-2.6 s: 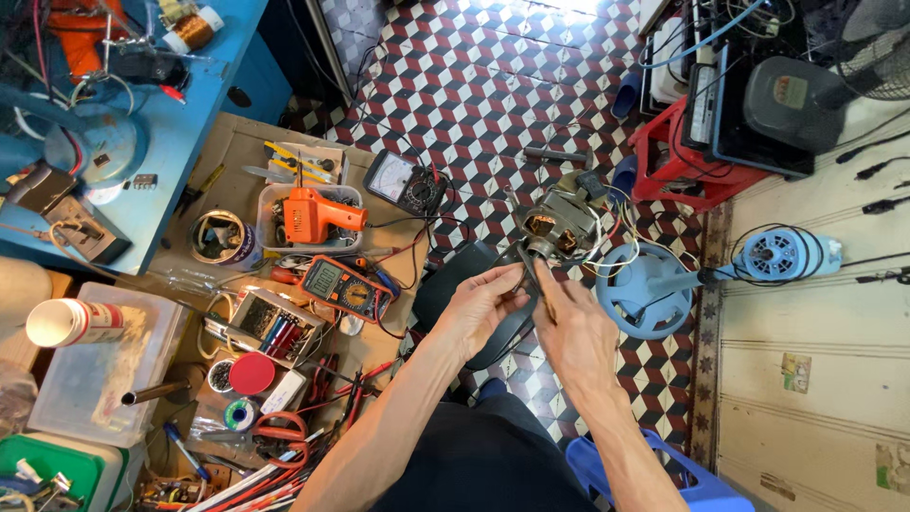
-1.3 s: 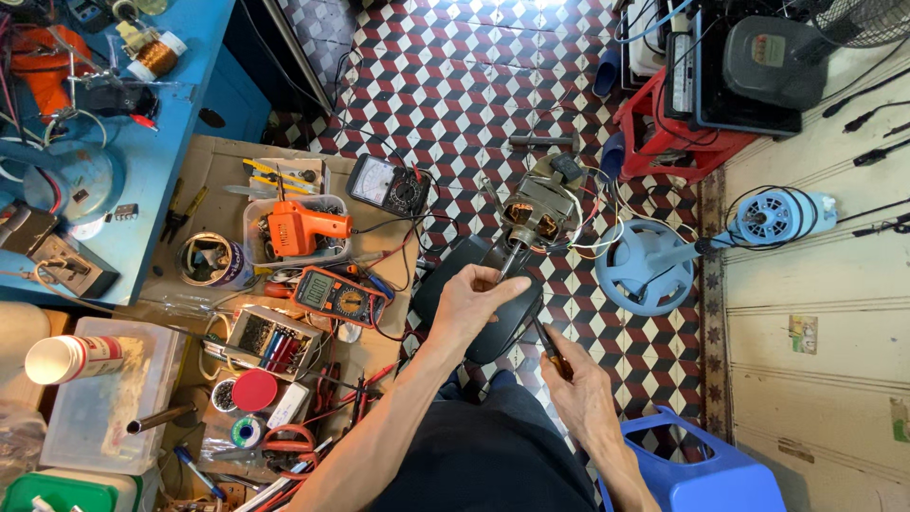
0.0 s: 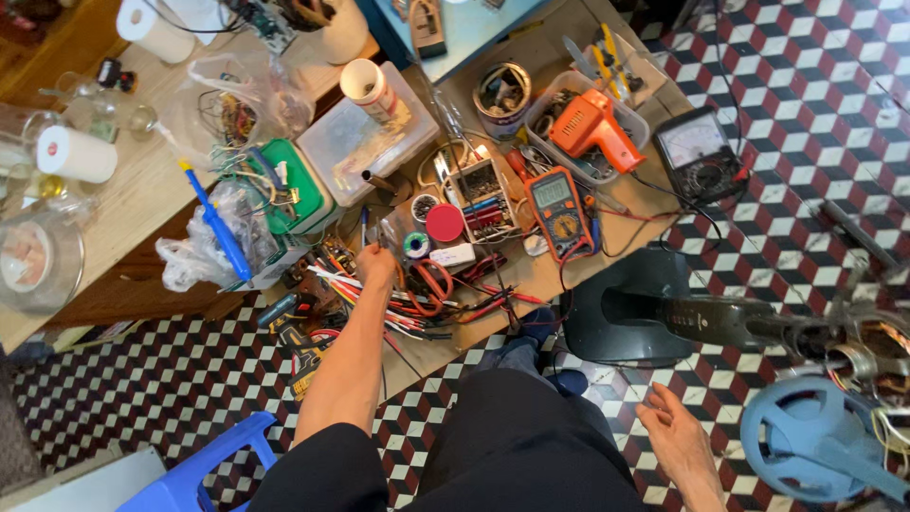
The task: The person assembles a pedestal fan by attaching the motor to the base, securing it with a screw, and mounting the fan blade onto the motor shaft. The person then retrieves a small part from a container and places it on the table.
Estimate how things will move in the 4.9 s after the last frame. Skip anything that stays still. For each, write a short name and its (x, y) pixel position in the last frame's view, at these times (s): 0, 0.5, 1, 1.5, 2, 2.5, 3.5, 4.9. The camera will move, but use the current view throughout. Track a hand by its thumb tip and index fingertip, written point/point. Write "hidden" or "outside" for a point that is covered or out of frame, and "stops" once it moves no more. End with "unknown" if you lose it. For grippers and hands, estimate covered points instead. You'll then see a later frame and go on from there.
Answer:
dark pedestal fan with exposed motor: (725, 321) (725, 321) (659, 259) (685, 251) (795, 165) (862, 160) (856, 72) outside
left hand: (388, 242)/(385, 238) (550, 313)/(540, 290) (739, 317)/(739, 305) (798, 312)/(796, 297) outside/(888, 203) outside (886, 92)/(871, 78) outside
right hand: (640, 409)/(659, 389) (754, 468)/(766, 448) outside outside outside outside outside outside

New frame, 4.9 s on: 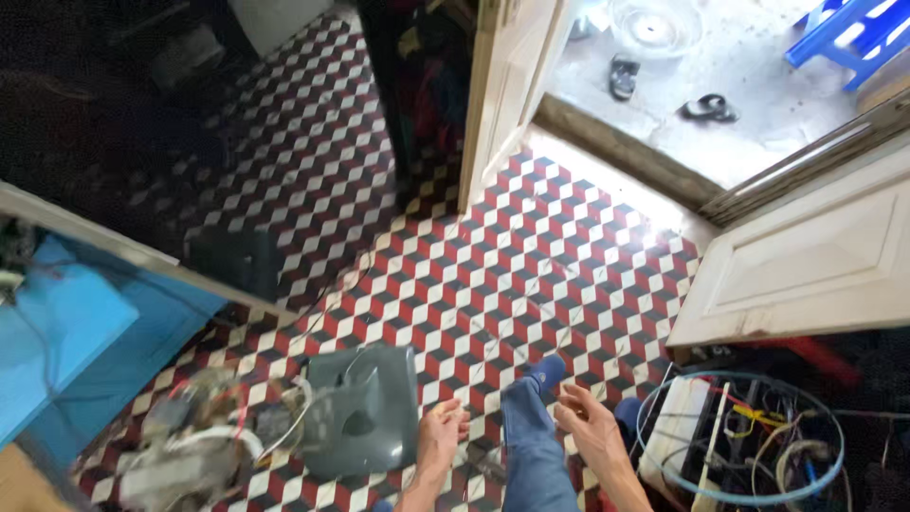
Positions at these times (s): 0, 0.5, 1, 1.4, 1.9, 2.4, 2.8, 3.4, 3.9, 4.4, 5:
clear gray fan blade with dark hub: hidden hidden hidden hidden (554, 96) (554, 96) (554, 96) (559, 76) (581, 55) (720, 16) outside
light blue fan blade: hidden outside outside outside outside outside outside (545, 39) (514, 200) stops
left hand: (458, 409)/(457, 402) (591, 136)/(614, 160) (568, 28)/(585, 54) (553, 31)/(569, 54) (554, 66)/(559, 83) (543, 95)/(543, 107) (538, 98)/(545, 99) (540, 46)/(543, 53) (568, 25)/(571, 36) outside outside
right hand: (560, 404)/(565, 385) (621, 155)/(615, 145) (622, 93)/(615, 122) (636, 43)/(627, 79) (626, 45)/(616, 72) (616, 93)/(608, 109) (625, 108)/(618, 122) (621, 106)/(616, 121) (632, 57)/(633, 69) (712, 19)/(733, 7) outside

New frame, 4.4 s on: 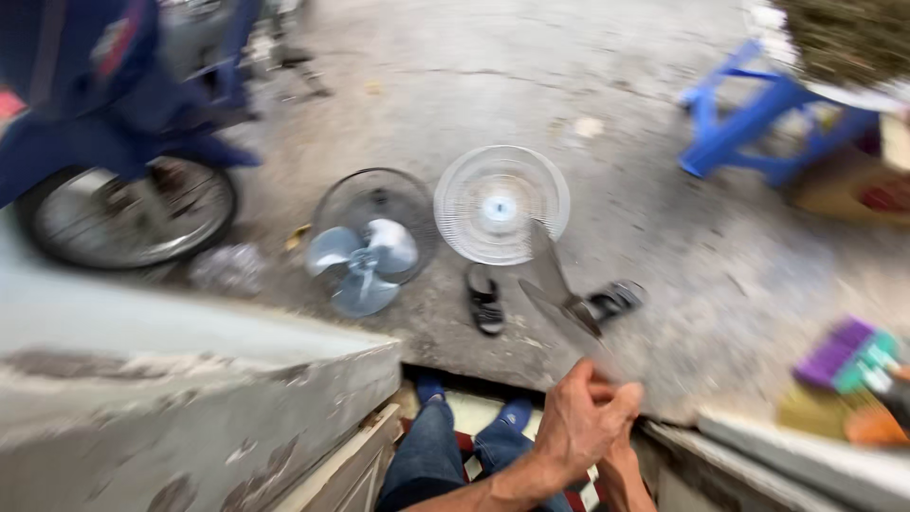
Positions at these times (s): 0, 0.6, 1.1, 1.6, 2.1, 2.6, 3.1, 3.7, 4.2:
clear gray fan blade with dark hub: (577, 313) outside outside outside outside outside outside outside outside
left hand: (628, 395)/(612, 389) outside outside outside outside outside outside outside outside
right hand: (575, 383)/(597, 346) outside outside outside outside outside outside outside outside

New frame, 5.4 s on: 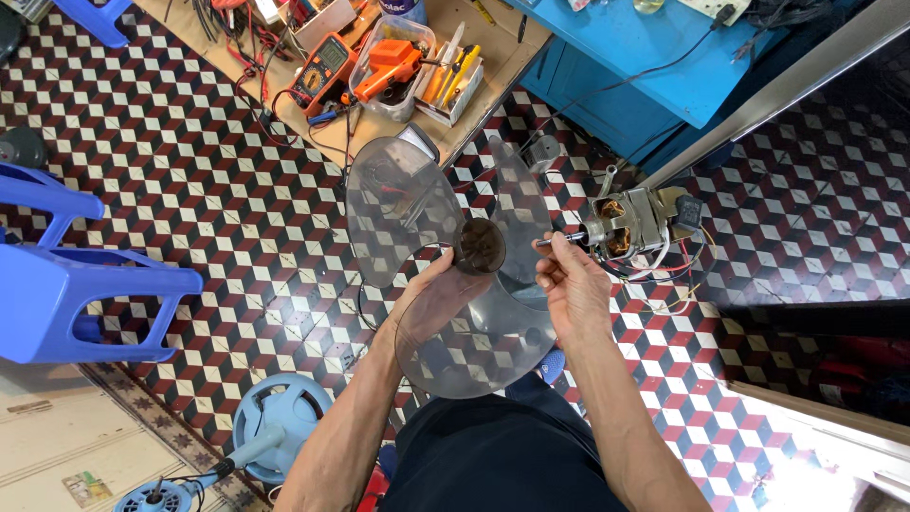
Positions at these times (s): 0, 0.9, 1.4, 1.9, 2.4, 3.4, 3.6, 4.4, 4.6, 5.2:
clear gray fan blade with dark hub: (478, 247) (462, 263) (418, 253) (406, 255) (425, 257) (458, 268) (435, 276) (380, 329) (374, 326) (355, 255)
left hand: (449, 250)/(484, 244) (462, 262)/(461, 251) (440, 271)/(392, 233) (432, 274)/(359, 218) (447, 282)/(386, 221) (465, 346)/(428, 309) (454, 373)/(427, 344) (423, 396)/(392, 371) (417, 403)/(388, 375) (345, 300)/(306, 236)
right hand: (562, 239)/(551, 240) (572, 240)/(556, 244) (575, 244)/(569, 242) (586, 240)/(579, 237) (588, 240)/(587, 236) (497, 267)/(458, 259) (469, 265)/(429, 267) (412, 312)/(385, 327) (410, 304)/(378, 317) (394, 235)/(364, 237)

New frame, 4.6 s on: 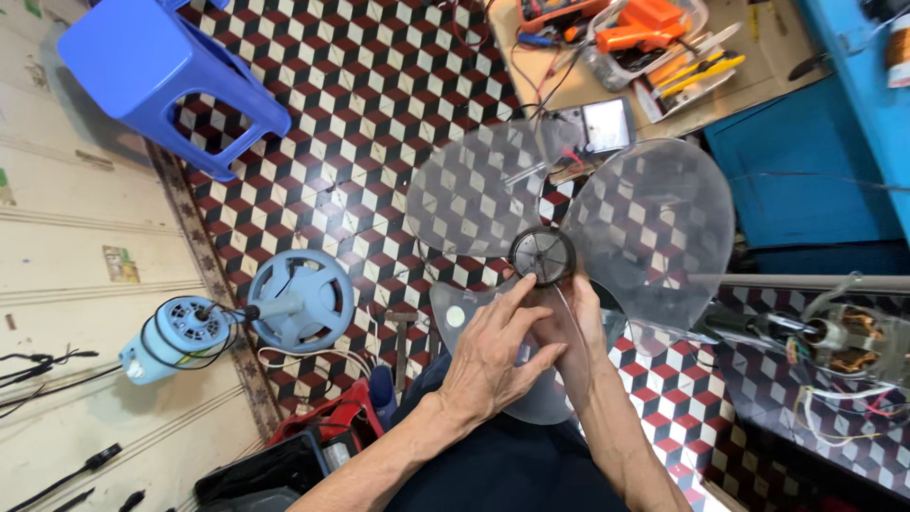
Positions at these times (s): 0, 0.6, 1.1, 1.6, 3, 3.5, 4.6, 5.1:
clear gray fan blade with dark hub: (542, 256) (582, 180) (618, 211) (636, 230) (665, 265) (678, 272) (712, 271) (727, 274)
left hand: (559, 350)/(546, 309) (561, 218)/(581, 136) (601, 215)/(610, 185) (635, 241)/(643, 219) (651, 267)/(661, 254) (662, 275)/(666, 257) (728, 295)/(703, 245) (746, 303)/(722, 244)
right hand: (574, 255)/(536, 249) (617, 183)/(579, 168) (629, 230)/(632, 221) (671, 269)/(664, 263) (707, 294)/(709, 286) (700, 290)/(696, 286) (746, 411)/(704, 386) (750, 437)/(706, 408)

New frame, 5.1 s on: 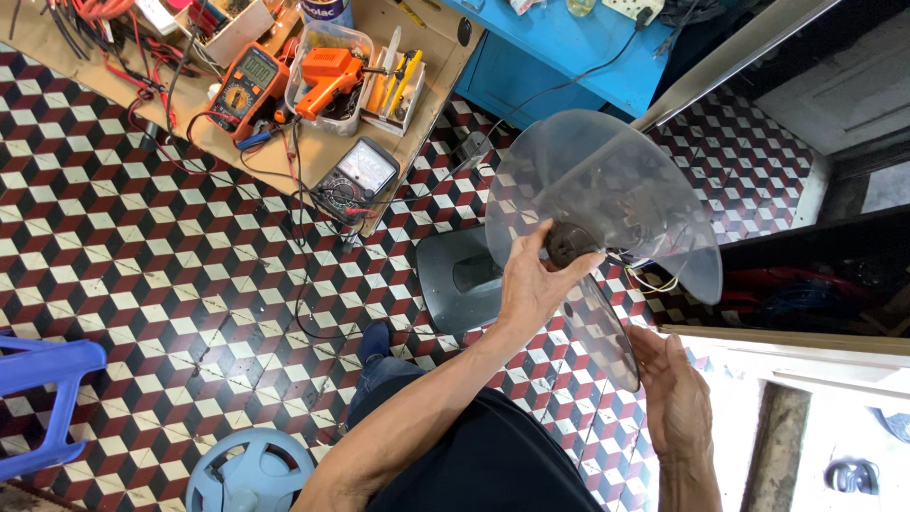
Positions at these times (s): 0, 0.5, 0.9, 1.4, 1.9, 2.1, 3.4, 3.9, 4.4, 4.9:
clear gray fan blade with dark hub: (572, 245) (545, 241) (550, 254) (573, 259) hidden hidden hidden hidden hidden hidden
left hand: (600, 262)/(550, 221) (541, 261)/(537, 266) (527, 254)/(525, 259) (552, 276)/(551, 279) (257, 200)/(286, 201) (95, 174)/(162, 172) outside outside outside outside
right hand: (676, 340)/(636, 333) (667, 353)/(634, 346) (654, 356)/(621, 351) (559, 304)/(542, 305) (320, 196)/(331, 173) (87, 152)/(88, 102) outside outside outside outside

